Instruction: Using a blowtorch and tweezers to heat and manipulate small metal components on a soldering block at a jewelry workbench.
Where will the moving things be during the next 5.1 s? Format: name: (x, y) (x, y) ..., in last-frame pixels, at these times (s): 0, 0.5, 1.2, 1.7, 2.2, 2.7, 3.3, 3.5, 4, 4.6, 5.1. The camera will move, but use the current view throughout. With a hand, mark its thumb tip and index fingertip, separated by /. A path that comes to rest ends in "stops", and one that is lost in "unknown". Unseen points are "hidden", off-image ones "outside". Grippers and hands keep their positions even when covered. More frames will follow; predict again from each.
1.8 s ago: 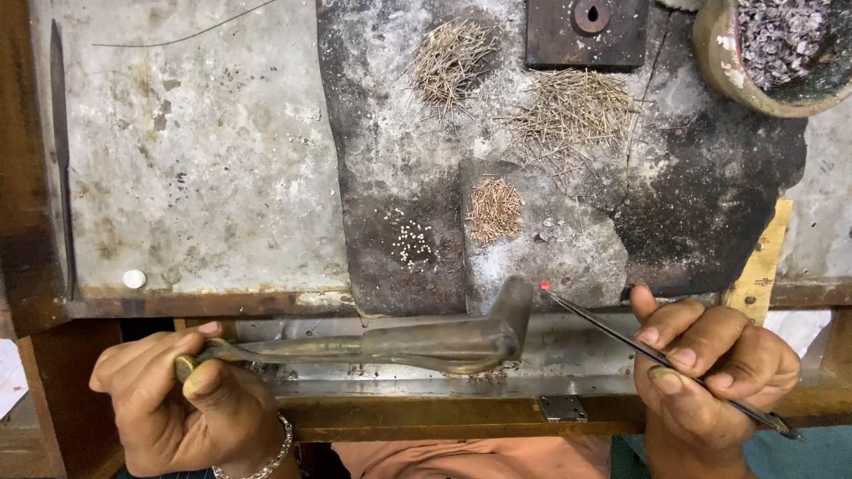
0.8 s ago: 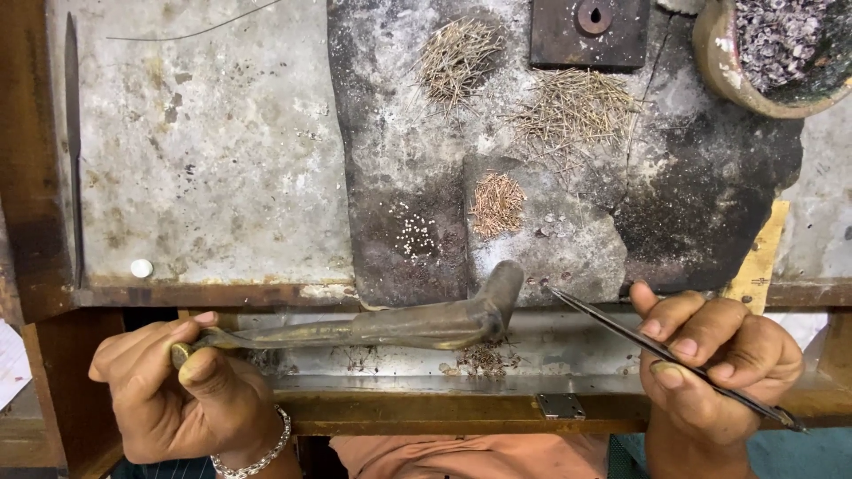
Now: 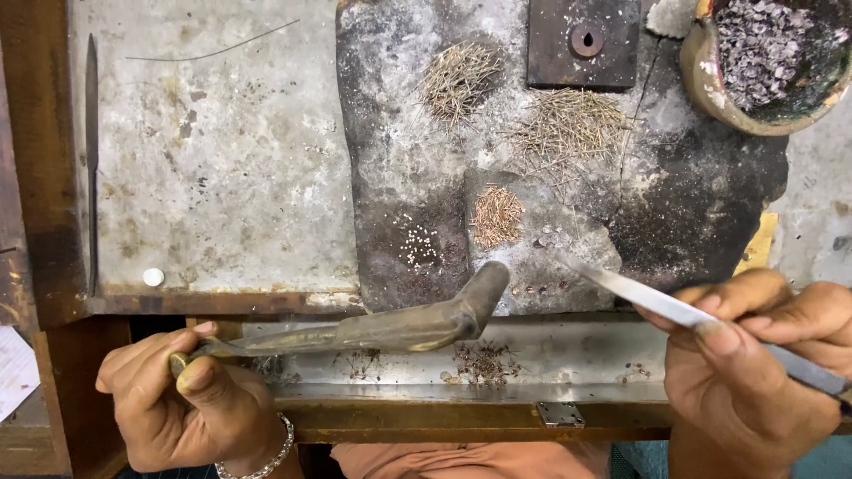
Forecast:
brass blowtorch: (363, 333) (366, 340) (369, 333) (406, 340) (407, 339) (430, 345) (391, 328) (387, 329) (382, 333) stops
steel tweezers: (708, 326) (694, 275) (716, 338) (711, 368) (703, 365) (690, 369) (692, 343) (693, 334) (693, 330) (694, 321) (707, 304)
left hand: (189, 362)/(186, 348) (189, 357)/(187, 344) (193, 361)/(192, 346) (237, 355)/(225, 336) (239, 354)/(227, 335) (260, 345)/(251, 332) (223, 348)/(215, 335) (219, 346)/(211, 334) (211, 349)/(208, 332) (210, 352)/(206, 338) (207, 355)/(201, 340)
right hand: (717, 336)/(758, 324) (700, 265)/(748, 287) (705, 348)/(768, 358) (692, 375)/(749, 396) (691, 366)/(746, 386) (676, 372)/(726, 390) (674, 349)/(721, 356) (677, 331)/(726, 347) (681, 331)/(723, 335) (687, 326)/(732, 327) (710, 295)/(744, 317)

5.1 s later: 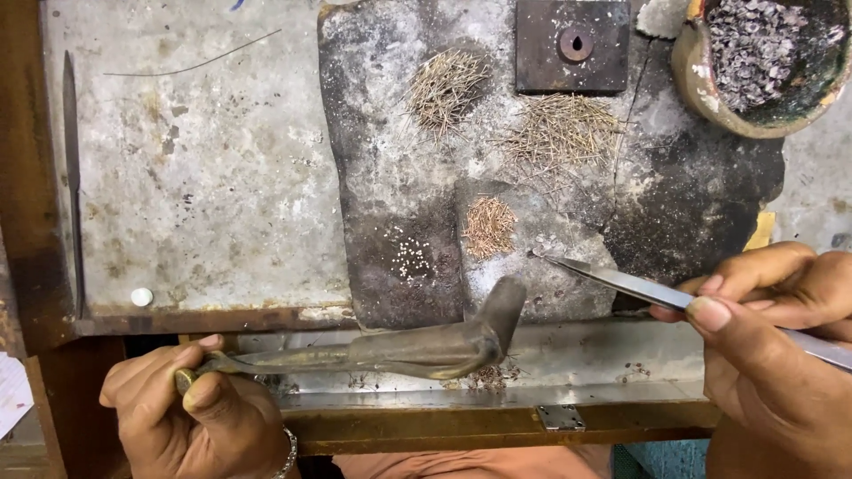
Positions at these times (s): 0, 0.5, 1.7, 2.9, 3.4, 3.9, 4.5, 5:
brass blowtorch: (375, 351) (375, 348) (372, 345) (403, 346) (430, 360) stops
steel tweezers: (706, 309) (713, 335) (698, 320) (699, 352) (696, 376) (690, 374) stops
left hand: (196, 378)/(191, 361) (196, 375)/(195, 361) (197, 373)/(193, 358) (232, 370)/(223, 349) (256, 376)/(244, 352) (254, 380)/(240, 356) (250, 381)/(235, 357) (253, 378)/(243, 358)
right hand: (709, 299)/(744, 321) (696, 331)/(759, 338) (689, 321)/(733, 319) (679, 356)/(726, 369) (684, 384)/(734, 396) (678, 383)/(728, 396) (672, 385)/(722, 393) (671, 387)/(722, 395)

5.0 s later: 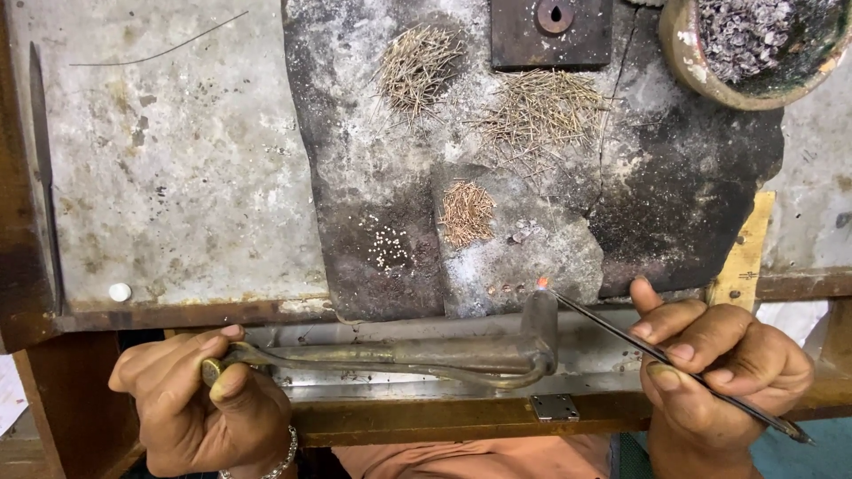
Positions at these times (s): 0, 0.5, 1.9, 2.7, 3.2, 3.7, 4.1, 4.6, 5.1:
brass blowtorch: (413, 357) (414, 356) (361, 346) (354, 351) (359, 345) (368, 336) (388, 323) (408, 345) (401, 357)
steel tweezers: (680, 366) (680, 367) (681, 370) (693, 363) (714, 318) (717, 312) (714, 380) (677, 343) (673, 346)
left hand: (228, 374)/(222, 354) (231, 377)/(222, 353) (177, 377)/(175, 357) (167, 387)/(164, 361) (170, 379)/(170, 361) (179, 373)/(180, 354) (217, 357)/(211, 341) (226, 365)/(220, 345) (217, 370)/(210, 346)
right hand: (664, 378)/(717, 386) (664, 378)/(715, 384) (664, 380)/(716, 387) (677, 375)/(734, 382) (672, 296)/(745, 323) (685, 284)/(753, 335) (707, 395)/(767, 403) (672, 346)/(712, 361) (664, 352)/(709, 364)

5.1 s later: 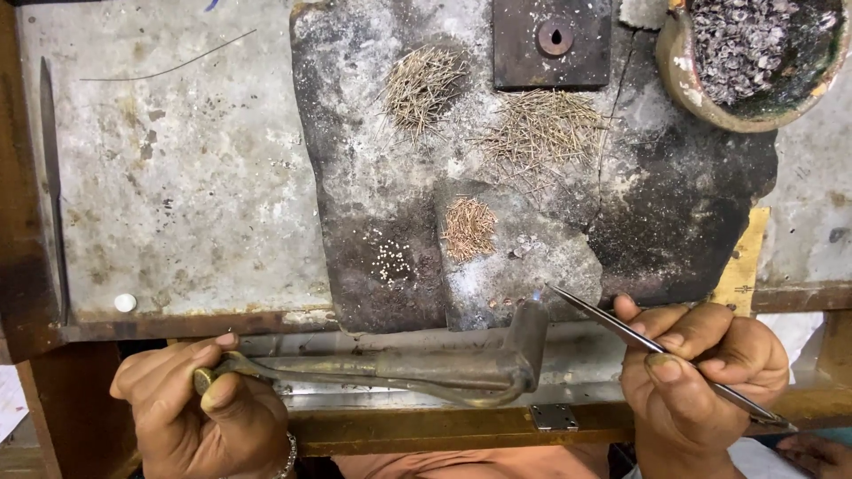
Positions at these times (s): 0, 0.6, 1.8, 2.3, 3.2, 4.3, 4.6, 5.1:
brass blowtorch: (402, 367) (405, 375) (401, 368) (373, 360) (337, 348) (385, 326) (380, 340) (395, 360)
steel tweezers: (670, 357) (671, 357) (668, 355) (668, 355) (731, 396) (685, 416) (689, 355) (680, 349)
left hand: (220, 380)/(213, 355) (225, 384)/(216, 362) (219, 381)/(213, 358) (190, 379)/(188, 361) (157, 390)/(162, 374) (205, 373)/(204, 358) (207, 375)/(202, 357) (215, 374)/(209, 356)
right hand: (661, 363)/(705, 375) (660, 364)/(710, 376) (663, 367)/(713, 376) (661, 364)/(712, 376) (774, 434)/(799, 417) (663, 428)/(736, 448) (680, 351)/(728, 369) (664, 345)/(716, 354)

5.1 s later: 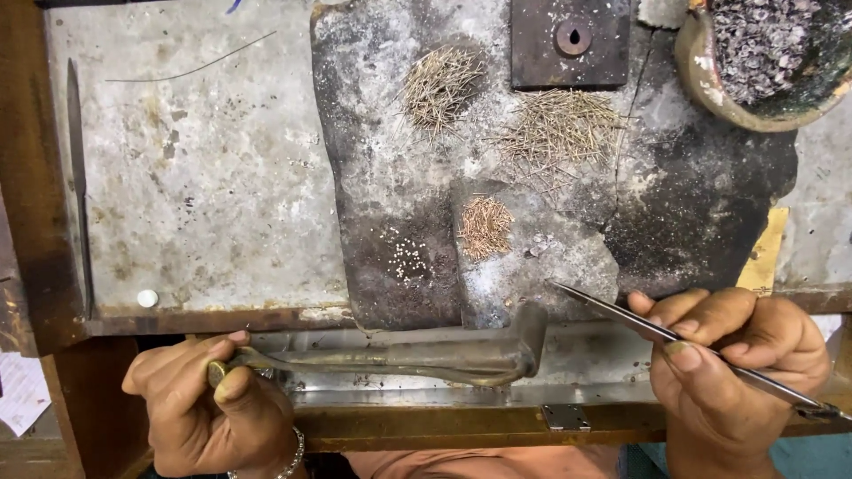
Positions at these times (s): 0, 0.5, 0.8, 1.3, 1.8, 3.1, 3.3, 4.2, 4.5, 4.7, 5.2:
brass blowtorch: (409, 358) (404, 378) (406, 378) (399, 380) (404, 377) (400, 375) (381, 369) (347, 357) (337, 347) stops
steel tweezers: (695, 350) (688, 355) (689, 355) (689, 355) (688, 354) (688, 355) (688, 355) (618, 430) (727, 423) (753, 297) (718, 326)
left hand: (236, 369)/(228, 352) (221, 375)/(218, 354) (223, 373)/(218, 354) (215, 379)/(216, 355) (219, 374)/(218, 352) (220, 375)/(216, 356) (196, 373)/(200, 359) (179, 389)/(175, 370) (167, 393)/(172, 376) (165, 392)/(169, 373) (169, 386)/(164, 367)
right hand: (679, 346)/(732, 355) (686, 353)/(731, 362) (685, 352)/(736, 363) (685, 356)/(733, 363) (682, 354)/(731, 362) (684, 363)/(731, 366) (682, 361)/(731, 365) (574, 422)/(616, 433) (743, 455)/(801, 441) (739, 302)/(825, 314) (662, 321)/(752, 333)

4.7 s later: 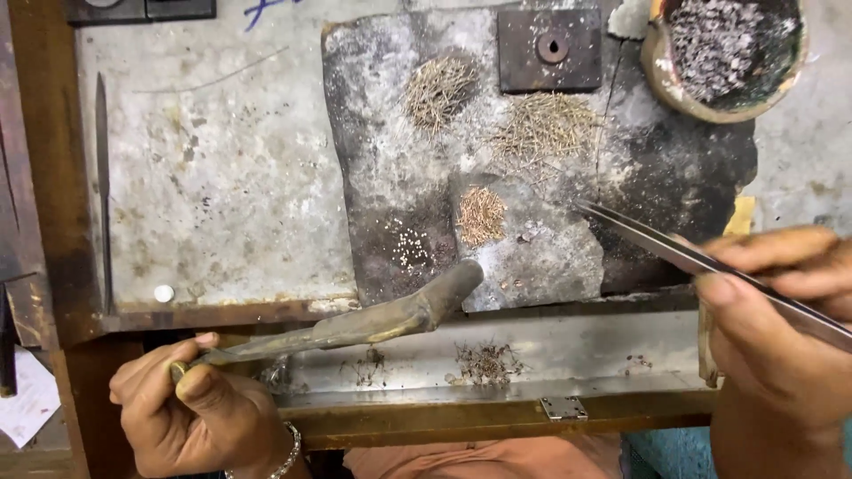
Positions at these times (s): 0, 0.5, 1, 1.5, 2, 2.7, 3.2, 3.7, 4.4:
brass blowtorch: (342, 330) (345, 335) (345, 331) (344, 330) (341, 332) (346, 335) (393, 309) (395, 335) (400, 349)
steel tweezers: (726, 274) (690, 290) (696, 253) (728, 252) (720, 317) (700, 330) (676, 370) (671, 320) (665, 323)
left hand: (186, 370)/(186, 358) (189, 365)/(182, 352) (187, 364)/(182, 354) (193, 368)/(183, 355) (189, 370)/(179, 356) (187, 373)/(178, 360) (236, 351)/(225, 342) stops
right hand: (714, 280)/(789, 284) (643, 292)/(718, 291) (648, 256)/(726, 254) (695, 252)/(767, 256) (694, 316)/(786, 330) (658, 334)/(738, 337) (653, 364)/(735, 380) (661, 318)/(712, 326) (662, 328)/(706, 324)

